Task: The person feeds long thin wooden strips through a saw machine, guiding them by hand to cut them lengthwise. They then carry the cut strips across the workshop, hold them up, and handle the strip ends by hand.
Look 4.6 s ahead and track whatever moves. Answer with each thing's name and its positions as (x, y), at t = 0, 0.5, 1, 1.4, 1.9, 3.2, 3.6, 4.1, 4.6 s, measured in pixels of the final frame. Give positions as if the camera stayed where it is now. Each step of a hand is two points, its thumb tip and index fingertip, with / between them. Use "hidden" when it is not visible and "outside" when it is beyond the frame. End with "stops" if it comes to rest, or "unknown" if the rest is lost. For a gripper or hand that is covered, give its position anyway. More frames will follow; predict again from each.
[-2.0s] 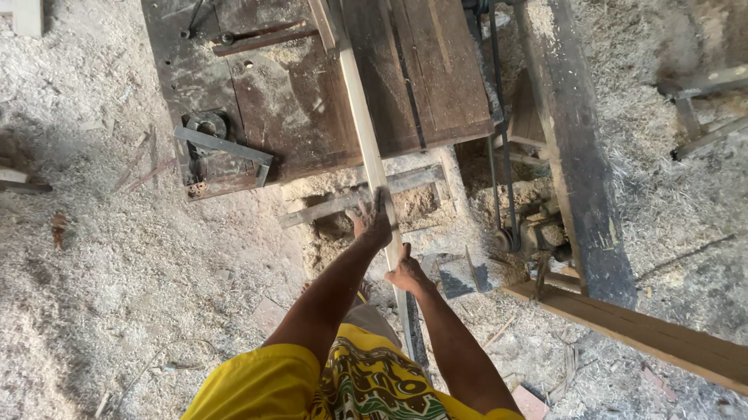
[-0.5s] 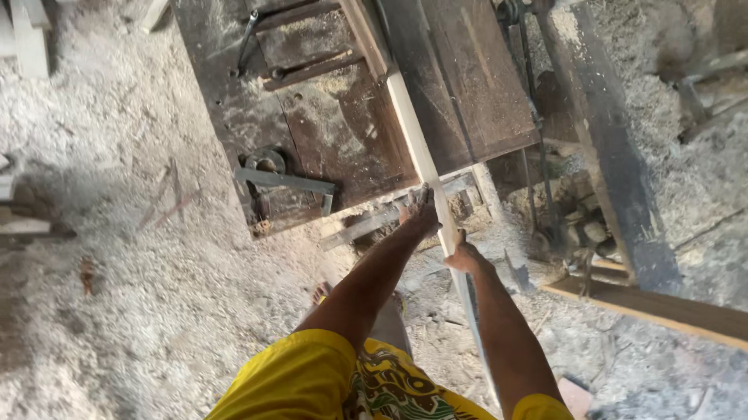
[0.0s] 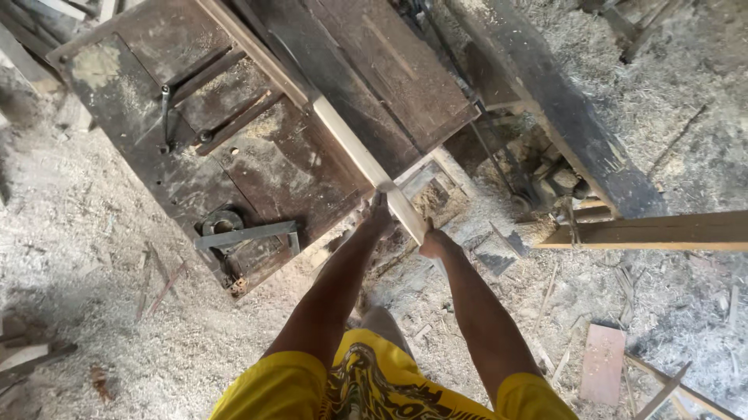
long wooden strip with a dark tapered end: (348, 140) (344, 134) (340, 123) (339, 119) (352, 124) (352, 124) (352, 124) (312, 130) (268, 106)
left hand: (403, 221)/(383, 184) (399, 218)/(381, 185) (395, 210)/(373, 177) (385, 212)/(364, 177) (261, 199)/(247, 158) outside outside outside outside
right hand: (421, 249)/(433, 208) (414, 244)/(427, 201) (407, 232)/(420, 188) (398, 225)/(415, 183) (268, 165)/(294, 146) outside outside outside outside

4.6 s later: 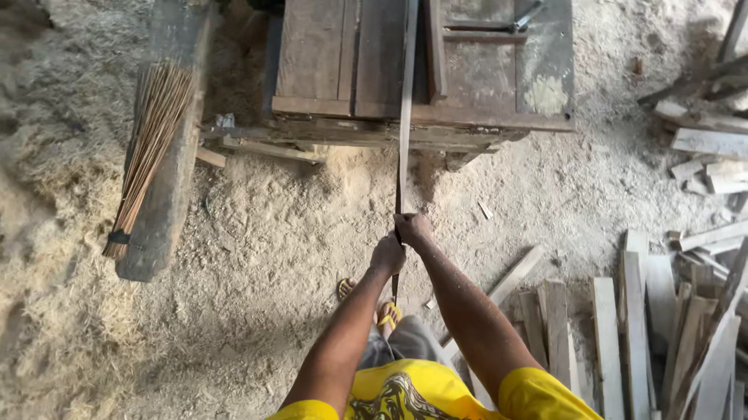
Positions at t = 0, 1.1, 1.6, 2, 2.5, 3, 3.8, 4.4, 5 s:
long wooden strip with a dark tapered end: (406, 105) (406, 122) (405, 123) (404, 124) (403, 135) (402, 140) (401, 156) (401, 163) (401, 166)
left hand: (404, 241)/(395, 234) (406, 259)/(396, 256) (406, 272)/(396, 268) (405, 283)/(394, 279) (402, 296)/(394, 292) (401, 308)/(392, 303) (399, 330)/(389, 324) (397, 345)/(388, 340) (395, 363)/(386, 355)
right hand: (389, 209)/(396, 218) (390, 228)/(392, 241) (390, 239)/(391, 255) (387, 252)/(390, 264) (386, 266)/(389, 278) (384, 278)/(388, 287) (384, 302)/(386, 312) (382, 321)/(383, 330) (380, 339)/(381, 344)

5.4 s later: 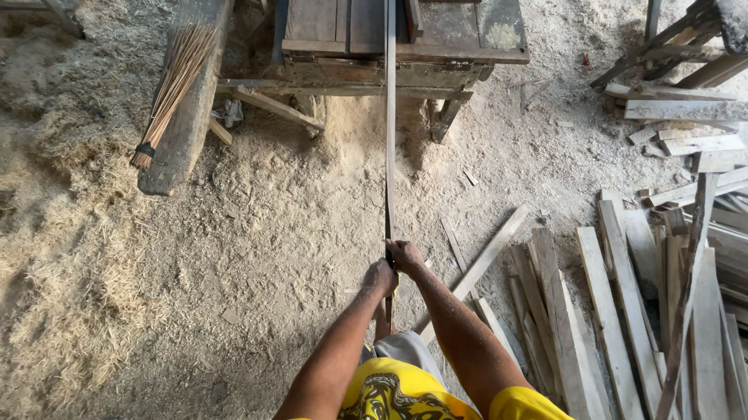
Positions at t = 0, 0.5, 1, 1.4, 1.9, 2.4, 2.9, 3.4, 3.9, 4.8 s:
long wooden strip with a dark tapered end: (390, 117) (390, 125) (391, 140) (391, 158) (391, 169) (390, 184) (391, 197) (392, 224) (393, 263) outside
left hand: (397, 268)/(387, 265) (395, 284)/(390, 280) (395, 294)/(387, 285) (398, 307)/(387, 306) (398, 325)/(386, 322) (398, 345)/(386, 341) (407, 365)/(391, 363) (411, 393)/(393, 387) outside outside
right hand: (376, 241)/(374, 235) (381, 248)/(382, 257) (381, 263)/(383, 276) (380, 275)/(385, 290) (380, 294)/(383, 305) (377, 327)/(382, 311) (377, 344)/(384, 335) (383, 360)/(386, 366) (385, 392)/(388, 396) outside

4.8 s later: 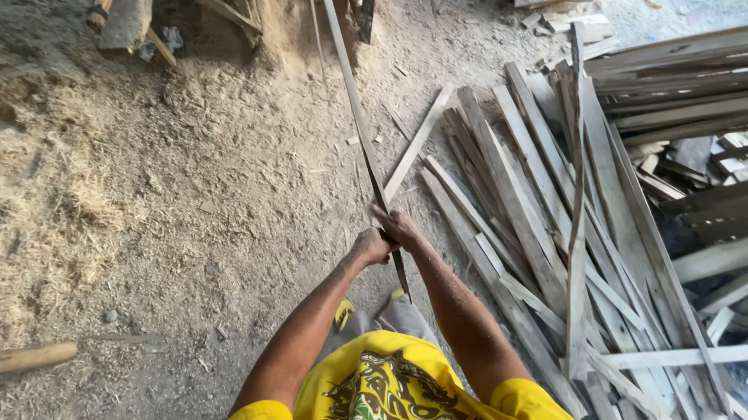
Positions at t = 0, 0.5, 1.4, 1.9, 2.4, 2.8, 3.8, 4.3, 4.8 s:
long wooden strip with a dark tapered end: (359, 117) (396, 181) (435, 252) (526, 299) outside outside outside outside outside
left hand: (402, 244)/(392, 249) (434, 251)/(406, 248) (479, 347)/(463, 342) (492, 415)/(475, 395) outside outside outside outside outside
right hand: (368, 209)/(382, 223) (419, 296)/(429, 303) (454, 386)/(464, 387) outside outside outside outside outside outside

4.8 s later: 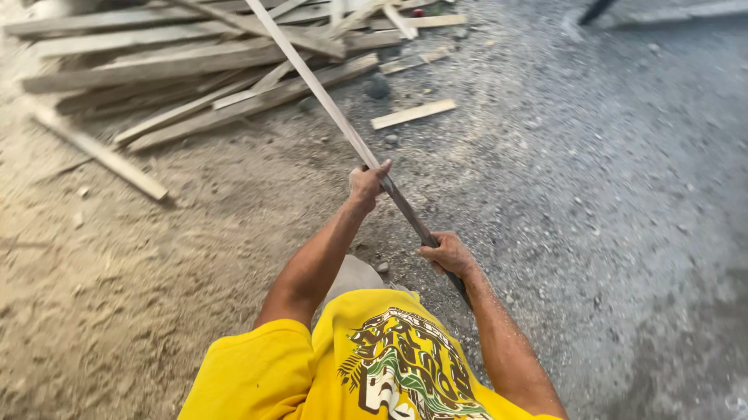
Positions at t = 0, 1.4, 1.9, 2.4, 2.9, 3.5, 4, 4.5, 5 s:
long wooden strip with a dark tapered end: (330, 107) outside outside outside outside outside outside outside outside
left hand: (388, 162)/(383, 168) outside outside outside outside outside (19, 65)/(20, 69) (124, 86)/(125, 89) (149, 69)/(149, 75)
right hand: (418, 251)/(428, 255) (89, 170)/(103, 167) outside/(8, 136) outside outside outside outside (86, 125)/(98, 122) (120, 109)/(133, 107)

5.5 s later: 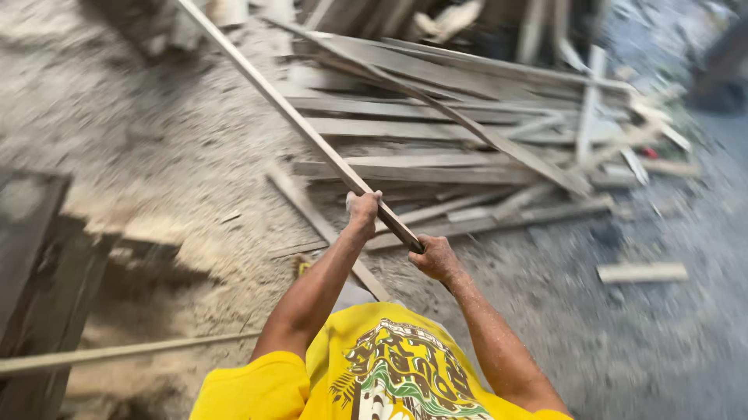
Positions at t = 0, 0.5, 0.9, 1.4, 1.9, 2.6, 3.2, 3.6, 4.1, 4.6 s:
long wooden strip with a dark tapered end: (302, 126) (61, 128) outside outside outside outside outside outside outside hidden
left hand: (378, 191)/(367, 191) (190, 160)/(186, 163) (92, 137)/(94, 141) outside outside outside outside outside outside unknown
right hand: (411, 253)/(418, 248) (240, 197)/(247, 197) (153, 156)/(167, 157) (58, 87)/(68, 86) outside outside outside outside outside unknown

